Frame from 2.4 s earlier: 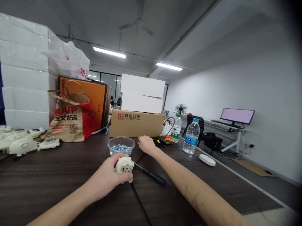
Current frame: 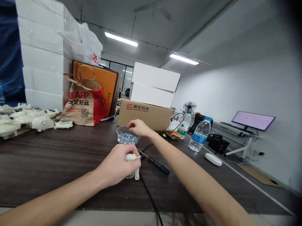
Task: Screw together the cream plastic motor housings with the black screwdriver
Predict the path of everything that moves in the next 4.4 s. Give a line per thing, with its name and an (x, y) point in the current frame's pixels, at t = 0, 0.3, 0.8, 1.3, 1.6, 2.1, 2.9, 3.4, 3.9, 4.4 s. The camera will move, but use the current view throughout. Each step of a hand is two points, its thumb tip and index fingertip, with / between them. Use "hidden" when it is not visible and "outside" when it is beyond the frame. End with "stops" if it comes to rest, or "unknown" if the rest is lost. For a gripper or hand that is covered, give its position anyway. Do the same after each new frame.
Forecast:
small silver screw: hidden hidden hidden hidden hidden (137, 142) (144, 166) stops
right hand: (126, 128)/(127, 128) (121, 137)/(122, 136) (121, 136)/(122, 134) (121, 134)/(122, 132) (121, 132)/(124, 133) (136, 142)/(140, 142) (144, 168)/(145, 170) (142, 166)/(143, 167) stops

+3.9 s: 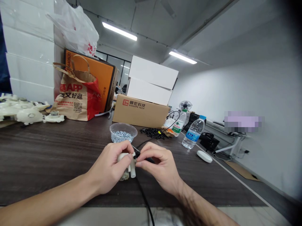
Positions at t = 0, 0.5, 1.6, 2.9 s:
cream plastic motor housing: (126, 164) (126, 164) (126, 168) (128, 170)
small black plastic clip: (137, 154) (137, 156) (138, 161) (141, 164)
small silver screw: (135, 161) (135, 163) (136, 166) (139, 170)
left hand: (132, 155)/(130, 162) (133, 159)/(130, 162) (130, 166)/(129, 167) (133, 168)/(134, 172)
right hand: (135, 162)/(135, 162) (134, 164)/(136, 164) (134, 168)/(130, 160) (136, 179)/(134, 159)

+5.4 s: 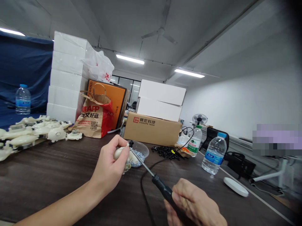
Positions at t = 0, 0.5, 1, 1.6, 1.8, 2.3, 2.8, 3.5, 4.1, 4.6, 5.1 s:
black screwdriver: (160, 185) (163, 182) (165, 180) (171, 171) (168, 164) (163, 163) (164, 162) (159, 162) (161, 162) (160, 163) (162, 160)
small black plastic clip: (131, 144) (130, 143) (131, 140) (132, 138) (131, 138) (129, 139) (128, 141) (126, 143) (128, 142) (127, 144) (127, 141)
small silver screw: (131, 149) (131, 148) (134, 145) (134, 142) (134, 143) (131, 145) (132, 146) stops
left hand: (129, 144)/(125, 153) (129, 145)/(127, 151) (132, 147)/(129, 148) (134, 148)/(128, 145) (136, 151)/(128, 136) (137, 155)/(133, 135) (136, 158)/(135, 138) (134, 158)/(133, 140) (134, 157)/(133, 138) (132, 158)/(134, 142) (134, 157)/(136, 139)

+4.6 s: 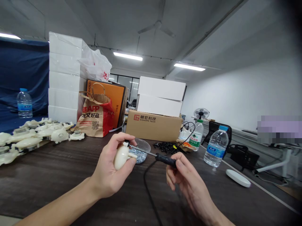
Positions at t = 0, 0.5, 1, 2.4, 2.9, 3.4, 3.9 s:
right hand: (176, 157)/(172, 166) (179, 158)/(175, 159) (182, 159)/(178, 160) (173, 160)/(168, 166) (172, 157)/(170, 171) (171, 158)/(167, 168) (171, 157)/(170, 170)

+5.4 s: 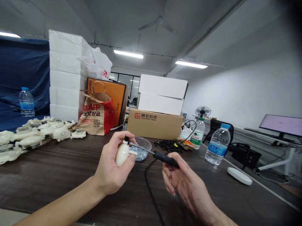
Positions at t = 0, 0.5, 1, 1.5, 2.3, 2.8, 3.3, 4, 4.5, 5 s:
cream plastic motor housing: (123, 154) (122, 153) (123, 153) (122, 151) (129, 156) (129, 153) (131, 156) (131, 156) (132, 159) (132, 159)
black screwdriver: (159, 156) (157, 155) (159, 155) (158, 154) (161, 169) (161, 164) (162, 171) (163, 170) stops
small black plastic clip: (127, 139) (126, 138) (127, 138) (126, 137) (136, 144) (134, 142) (137, 146) (137, 144) (138, 147) (137, 148)
small silver screw: (130, 143) (129, 142) (130, 143) (129, 141) (137, 148) (136, 146) (139, 151) (138, 148) (140, 152) (139, 153)
left hand: (133, 152)/(133, 138) (133, 152)/(133, 138) (133, 152)/(134, 138) (133, 151)/(132, 137) (137, 160)/(142, 144) (138, 158)/(141, 142) (138, 162)/(143, 147) (140, 162)/(143, 144) (141, 164)/(144, 147) (139, 165)/(143, 149)
right hand: (175, 154)/(170, 165) (172, 155)/(169, 167) (174, 153)/(171, 167) (174, 154)/(168, 165) (162, 176)/(157, 168) (161, 168)/(159, 166) (161, 167)/(160, 180) (160, 174)/(161, 176) (161, 170)/(160, 182) (163, 172)/(166, 185)

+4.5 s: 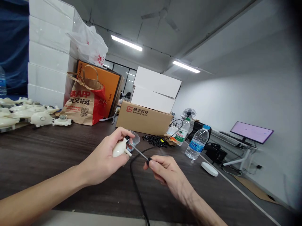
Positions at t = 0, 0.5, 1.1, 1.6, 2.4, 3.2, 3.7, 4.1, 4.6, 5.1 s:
cream plastic motor housing: (120, 149) (120, 149) (121, 148) (121, 149) (121, 150) (119, 145) (127, 166) (127, 170) (127, 186) (125, 189)
small black plastic clip: (127, 138) (127, 139) (126, 138) (128, 137) (128, 139) (126, 135) (143, 167) (143, 174) (142, 192) (139, 193)
small silver screw: (129, 143) (128, 144) (128, 143) (130, 142) (129, 143) hidden hidden hidden (138, 192) (136, 199)
left hand: (128, 154)/(134, 138) (127, 155)/(132, 140) (128, 155)/(132, 141) (127, 155)/(132, 139) (127, 157)/(133, 141) (123, 149)/(123, 136) (130, 177)/(135, 163) (131, 182)/(135, 169) (142, 167)/(133, 168) (139, 168)/(130, 173)
right hand: (146, 161)/(144, 171) (148, 162)/(149, 174) (149, 162)/(149, 167) (150, 161)/(149, 153) (151, 163)/(149, 164) (150, 167)/(153, 168) (143, 173)/(142, 162) (146, 173)/(141, 174) (139, 187)/(136, 174) (136, 203)/(133, 183)

